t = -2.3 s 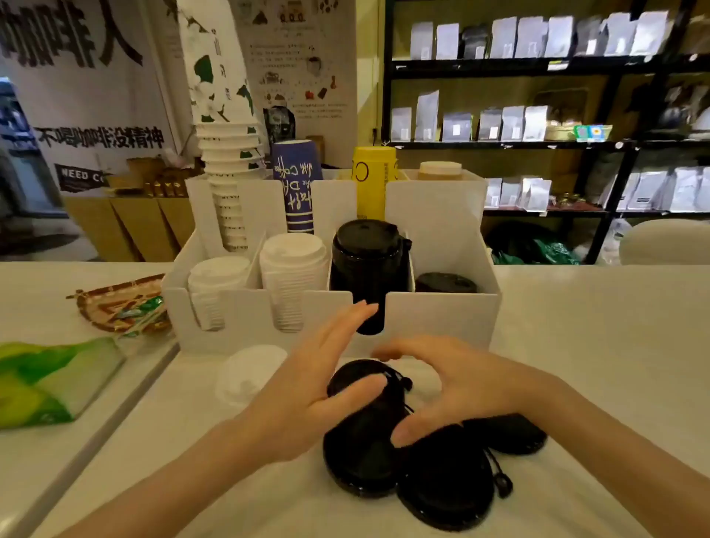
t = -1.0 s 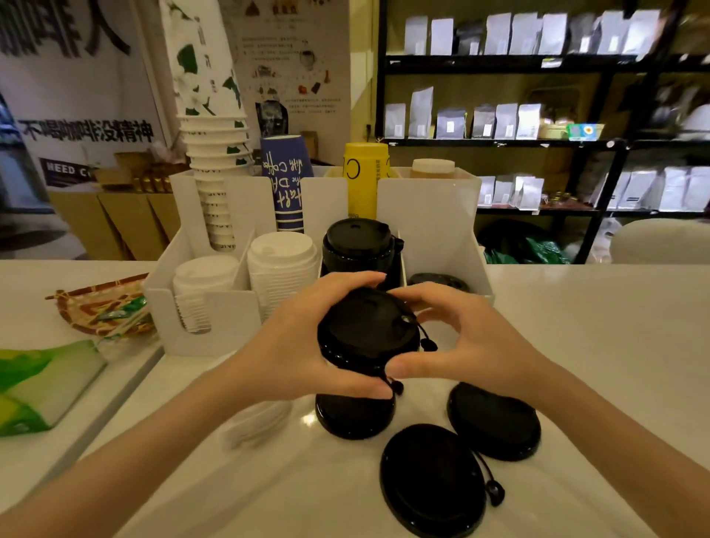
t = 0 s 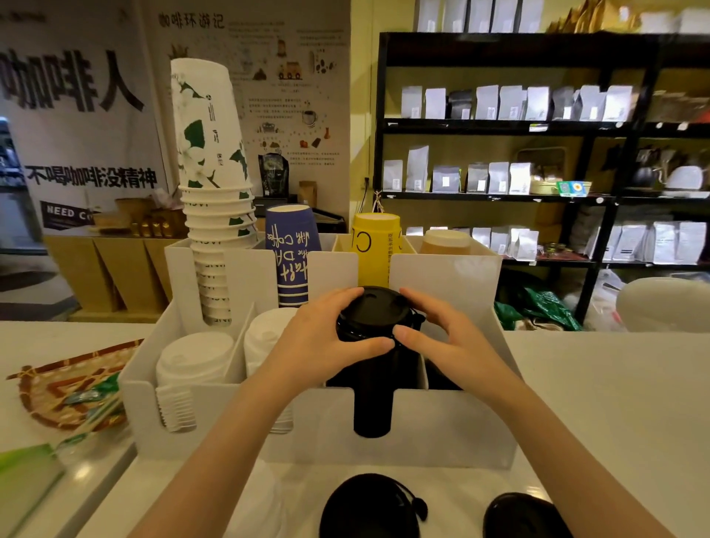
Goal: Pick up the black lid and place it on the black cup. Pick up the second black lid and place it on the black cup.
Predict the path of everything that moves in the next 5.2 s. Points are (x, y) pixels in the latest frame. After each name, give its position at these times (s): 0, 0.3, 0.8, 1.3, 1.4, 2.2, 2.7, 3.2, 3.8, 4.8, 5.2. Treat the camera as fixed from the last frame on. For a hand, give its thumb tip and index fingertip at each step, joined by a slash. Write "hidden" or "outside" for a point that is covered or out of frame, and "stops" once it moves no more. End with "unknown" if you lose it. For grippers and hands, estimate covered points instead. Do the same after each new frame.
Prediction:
black cup lid: (369, 511) (369, 511) (369, 511) (369, 511) (369, 511) (375, 503) (374, 500) (388, 365) (382, 300) (372, 313) (379, 315)
left hand: (391, 336)/(372, 275) (393, 341)/(374, 283) (398, 346)/(376, 284) (390, 346)/(364, 290) (387, 344)/(362, 290) outside/(377, 465) outside/(364, 518) (394, 429)/(400, 355) (373, 321)/(375, 281) (380, 338)/(374, 293) (386, 331)/(367, 294)
right hand: (394, 325)/(398, 280) (393, 327)/(395, 282) (402, 321)/(386, 296) (398, 334)/(406, 278) (387, 377)/(388, 321) outside/(362, 478) outside/(369, 471) (412, 428)/(400, 334) (384, 326)/(407, 281) (394, 331)/(391, 295) (412, 343)/(422, 293)

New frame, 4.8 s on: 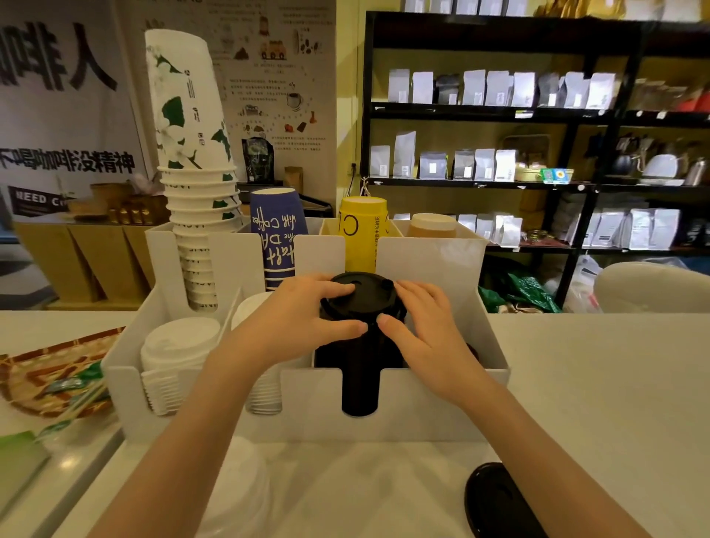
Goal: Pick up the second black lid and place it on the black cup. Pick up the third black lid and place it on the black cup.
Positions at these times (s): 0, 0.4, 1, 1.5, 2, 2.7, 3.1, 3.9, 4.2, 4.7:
black cup lid: (499, 504) (499, 504) (519, 519) (524, 513) (523, 457) (381, 257) (362, 279) (358, 292) (357, 292) (363, 308)
left hand: (369, 319)/(363, 275) (375, 312)/(355, 276) (455, 357)/(448, 305) outside/(518, 473) (529, 490)/(520, 411) (392, 283)/(369, 220) (358, 296)/(353, 246) (362, 310)/(357, 263) (361, 313)/(352, 268) (359, 325)/(344, 276)
right hand: (382, 311)/(379, 277) (400, 323)/(410, 274) outside/(517, 452) outside/(526, 457) (524, 508)/(527, 415) (376, 285)/(409, 231) (433, 258)/(393, 252) (405, 290)/(388, 273) (399, 303)/(389, 268) outside/(435, 464)

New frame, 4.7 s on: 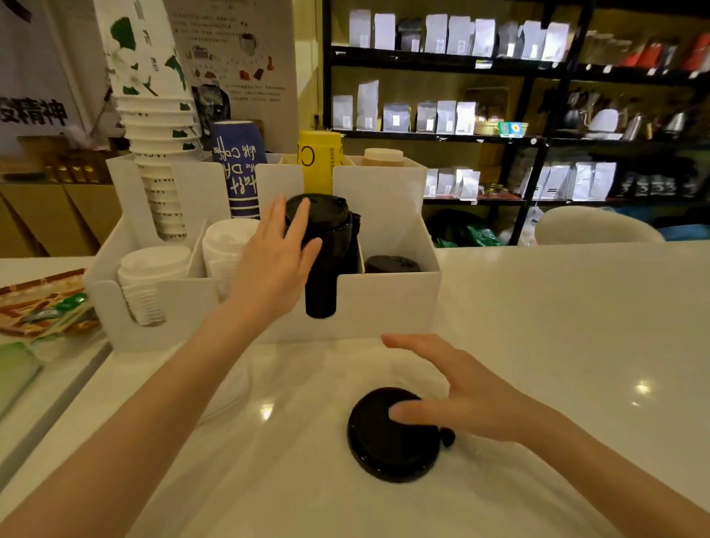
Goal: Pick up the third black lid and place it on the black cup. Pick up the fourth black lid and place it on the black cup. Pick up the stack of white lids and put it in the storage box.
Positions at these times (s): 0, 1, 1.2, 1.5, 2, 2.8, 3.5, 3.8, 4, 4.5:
black cup lid: (394, 434) (385, 411) (376, 364) (355, 263) (327, 192) (320, 209) stops
stack of white lids: (225, 388) (225, 388) (225, 388) (225, 388) (225, 388) (225, 388) (225, 388) (225, 388) (198, 377) (202, 377)
left hand: (316, 235)/(302, 196) (387, 470)/(384, 373) (375, 417)/(382, 333) (342, 292)/(351, 228) (318, 207)/(313, 167) (324, 223)/(312, 190) (290, 180)/(308, 192) (239, 194)/(268, 203) (220, 287)/(232, 268) (221, 423)/(192, 333)
right hand: (386, 409)/(376, 329) (404, 465)/(381, 378) (390, 404)/(377, 324) (366, 297)/(360, 227) (337, 210)/(341, 162) (337, 219)/(332, 182) (285, 248)/(285, 211) (216, 368)/(204, 329) (208, 404)/(201, 345) (216, 411)/(202, 350)

